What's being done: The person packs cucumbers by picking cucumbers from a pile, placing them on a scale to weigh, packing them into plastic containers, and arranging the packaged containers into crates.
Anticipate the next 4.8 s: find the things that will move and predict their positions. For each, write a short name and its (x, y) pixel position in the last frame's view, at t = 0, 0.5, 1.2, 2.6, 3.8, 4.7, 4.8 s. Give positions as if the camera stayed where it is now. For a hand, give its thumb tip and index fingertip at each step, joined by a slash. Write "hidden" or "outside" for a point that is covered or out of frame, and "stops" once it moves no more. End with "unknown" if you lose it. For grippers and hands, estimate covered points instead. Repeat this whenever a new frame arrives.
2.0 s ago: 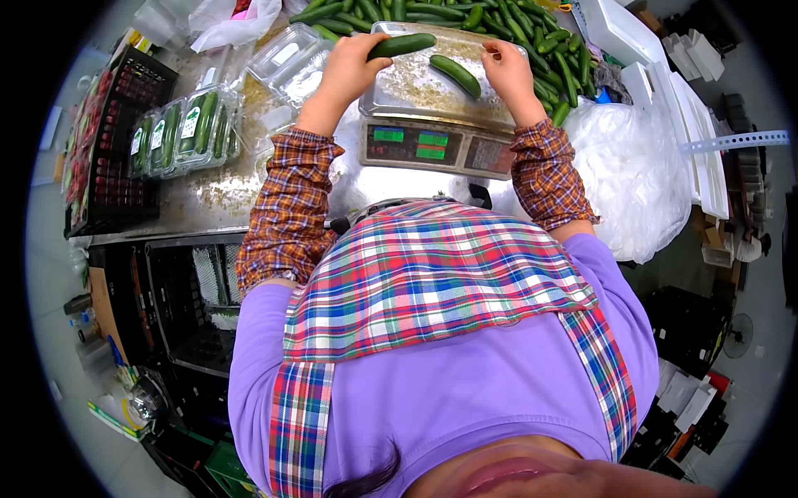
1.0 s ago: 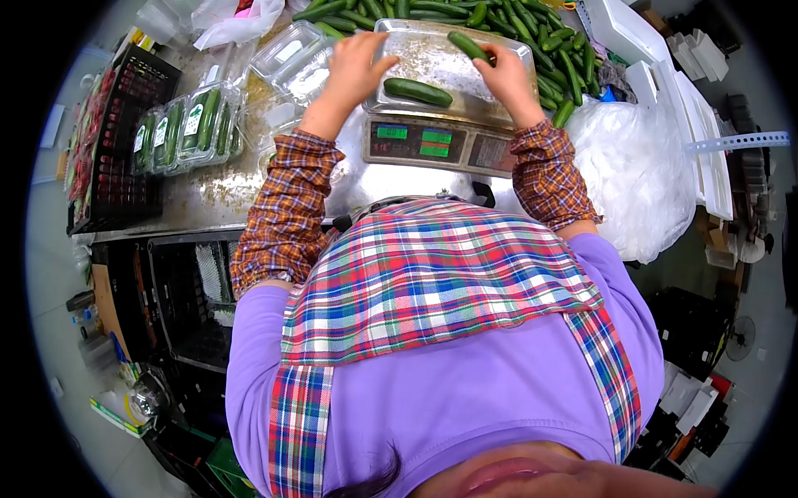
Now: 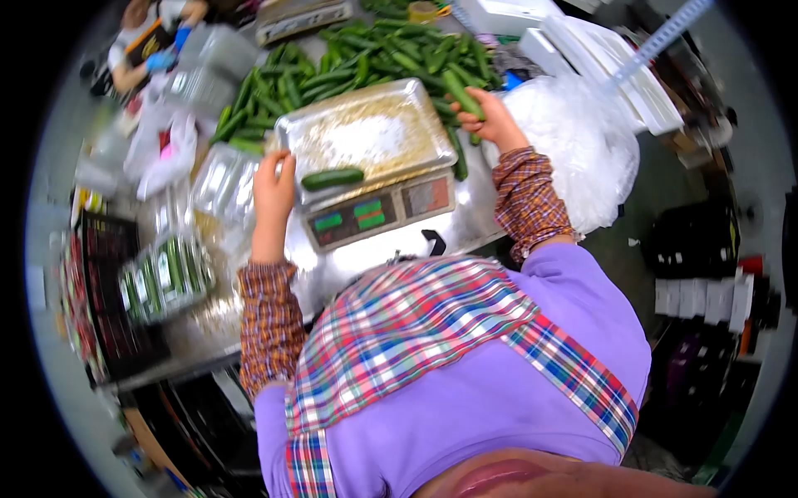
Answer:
dark green cucumber: (332, 178) (332, 178) (337, 175) (251, 272) (257, 268) stops
clear labelled clamshell container: (231, 276) (231, 276) (231, 276) (231, 276) (255, 282) stops
left hand: (291, 158)/(287, 153) (322, 163)/(317, 152) (335, 166)/(331, 145) (250, 291)/(243, 288) (204, 262)/(215, 264) (253, 315)/(246, 313) (254, 316)/(248, 313)
right hand: (469, 88)/(450, 97) (463, 73)/(456, 85) (425, 70)/(417, 71) (269, 278)/(263, 271) (299, 274)/(294, 266) (298, 276)/(300, 269) (299, 277)/(300, 270)

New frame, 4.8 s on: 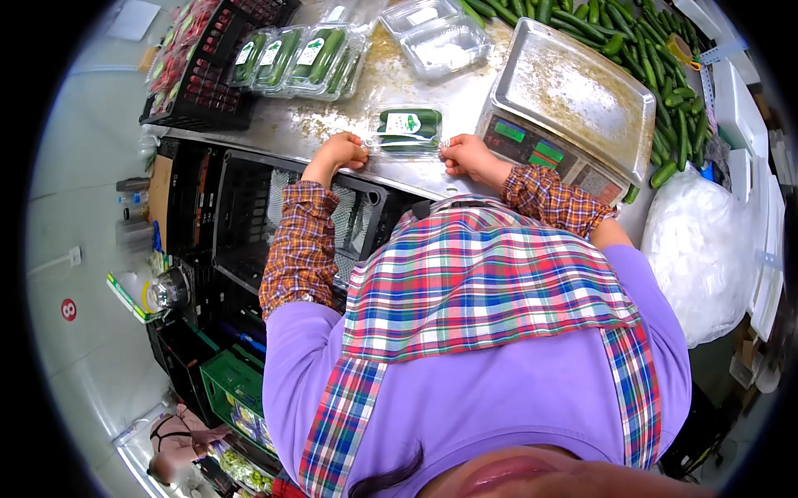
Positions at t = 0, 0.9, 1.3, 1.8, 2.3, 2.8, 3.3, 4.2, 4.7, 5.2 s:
dark green cucumber: (411, 115) (392, 98) hidden hidden hidden hidden hidden hidden hidden hidden
clear labelled clamshell container: (408, 129) (390, 118) (256, 93) (217, 64) (232, 57) stops
small green cucumber: (409, 129) (391, 116) (254, 94) (214, 64) (230, 56) hidden hidden hidden hidden hidden
small green cucumber: (408, 143) (392, 134) (261, 103) (221, 67) (239, 58) hidden hidden hidden hidden hidden
left hand: (367, 151)/(362, 145) (352, 116)/(365, 116) (221, 111)/(235, 105) (187, 93)/(201, 84) (208, 76)/(217, 80) (215, 63)/(211, 67) (445, 10)/(437, 11) (435, 28)/(434, 27) (423, 27)/(421, 27) (405, 34)/(406, 32)
right hand: (440, 152)/(444, 147) (434, 138)/(436, 133) (444, 137)/(438, 132) (445, 148)/(438, 144) (454, 148)/(448, 145) (464, 160)/(458, 160) (515, 172)/(509, 171) (570, 194)/(564, 191) (576, 191)/(570, 187) (613, 167)/(609, 162)

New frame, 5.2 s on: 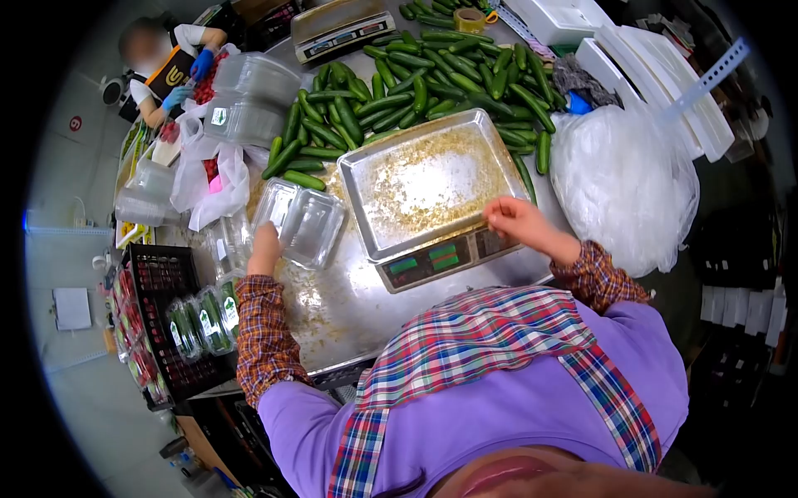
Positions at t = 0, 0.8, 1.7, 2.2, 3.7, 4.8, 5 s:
plump bright green cucumber: hidden hidden (368, 56) (398, 166) (414, 182) (422, 170) (422, 170)
long green cucumber: hidden (411, 58) (372, 39) (402, 145) (421, 169) hidden hidden
left hand: (277, 236)/(276, 233) (293, 273)/(289, 267) (404, 314)/(405, 314) (388, 301)/(400, 305) (399, 307)/(405, 306) (396, 301)/(402, 304) (395, 302)/(401, 305)
right hand: (490, 218)/(484, 216) (394, 81)/(404, 68) (386, 50)/(358, 50) (435, 169)/(387, 165) (442, 189)/(422, 158) (468, 82)/(474, 66) (469, 75)/(478, 54)

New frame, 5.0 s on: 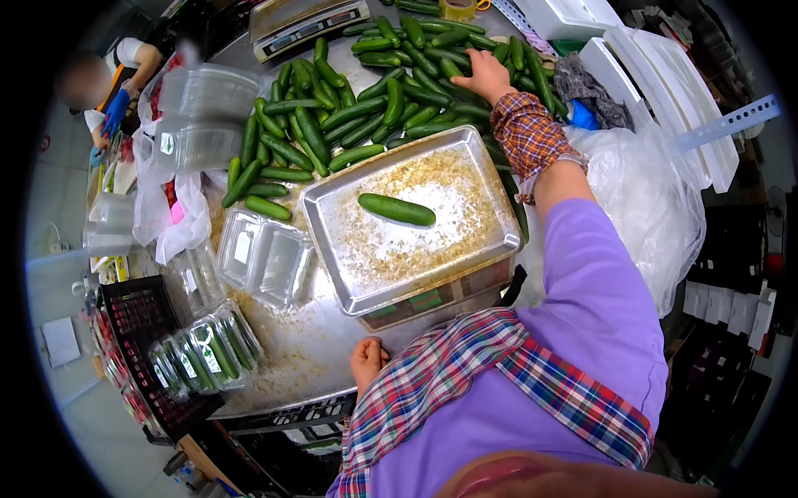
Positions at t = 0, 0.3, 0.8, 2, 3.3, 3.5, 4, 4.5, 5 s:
slender curved cucumber: hidden hidden (475, 66) (465, 123) hidden hidden hidden hidden hidden
long dark green cucumber: hidden hidden hidden hidden (447, 39) (447, 39) (447, 39) (444, 41) (450, 7)
right hand: (456, 77)/(467, 52) (446, 81)/(435, 55) (478, 61)/(486, 48) (472, 115)/(465, 97) (489, 21)/(487, 19) (471, 20)/(473, 20) outside (459, 34)/(440, 30) outside

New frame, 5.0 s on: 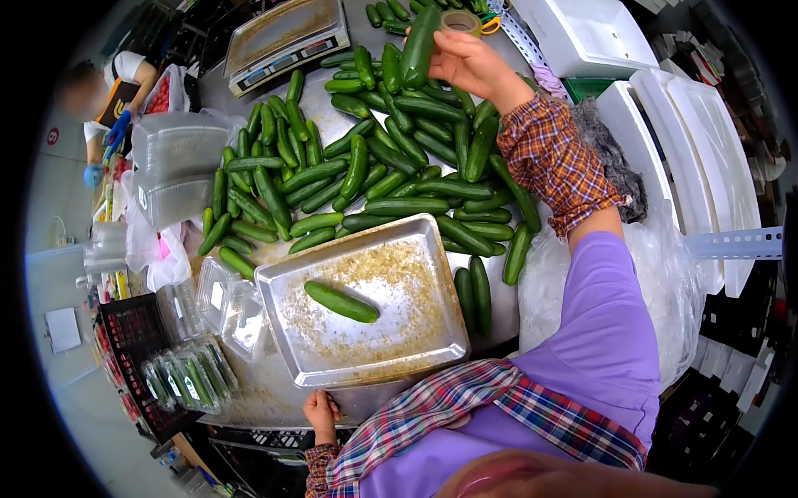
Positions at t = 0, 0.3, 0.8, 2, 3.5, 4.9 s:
plump bright green cucumber: (342, 301) (342, 301) (342, 301) (342, 301) (365, 250) hidden
long dark green cucumber: (420, 46) (389, 71) (357, 246) (351, 303) stops
right hand: (437, 35)/(410, 33) (408, 52)/(371, 58) (339, 252)/(342, 236) (371, 312)/(363, 279) (388, 259)/(356, 272) (516, 66)/(486, 74)

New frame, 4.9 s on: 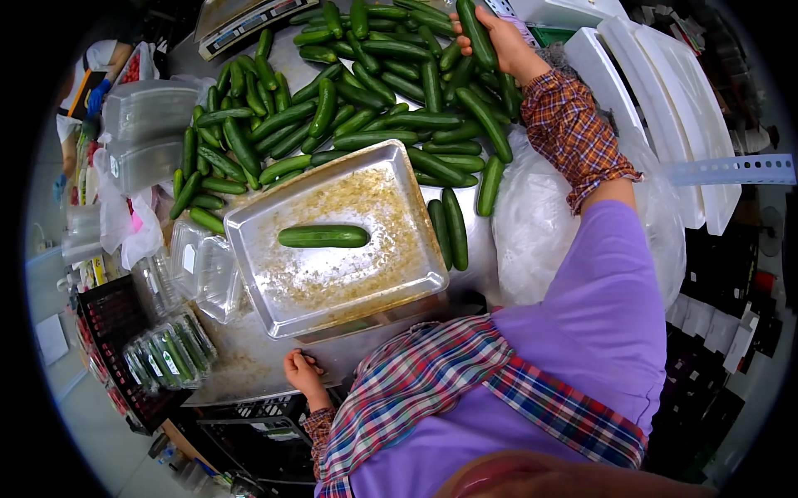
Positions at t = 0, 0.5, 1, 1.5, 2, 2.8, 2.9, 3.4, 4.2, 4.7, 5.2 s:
thick dark green cucumber: (476, 34) (488, 48) (333, 207) (334, 219) stops
straight dark green cucumber: (421, 121) (421, 121) (421, 121) (421, 121) (421, 121) (421, 121) (421, 121) (431, 114) (350, 76) (364, 119) (370, 114)
green cucumber: hidden hidden hidden hidden hidden hidden hidden hidden hidden (497, 86) (512, 97)
left hand: (296, 353)/(301, 350) (296, 352)/(301, 350) (295, 353)/(300, 350) (297, 355)/(301, 351) (295, 359)/(298, 353) (274, 318)/(272, 308) (276, 293)/(274, 283) (418, 123)/(413, 102) (382, 61)/(376, 65) (373, 126)/(371, 106) (346, 117)/(343, 93)
right hand: (476, 6)/(449, 16) (488, 24)/(462, 30) (337, 220)/(306, 190) (376, 160)/(370, 150) (474, 207)/(468, 194) (440, 153)/(432, 134) (460, 148)/(450, 109) (490, 92)/(493, 81) (456, 173)/(464, 159) (514, 89)/(516, 78) (482, 169)/(486, 140)

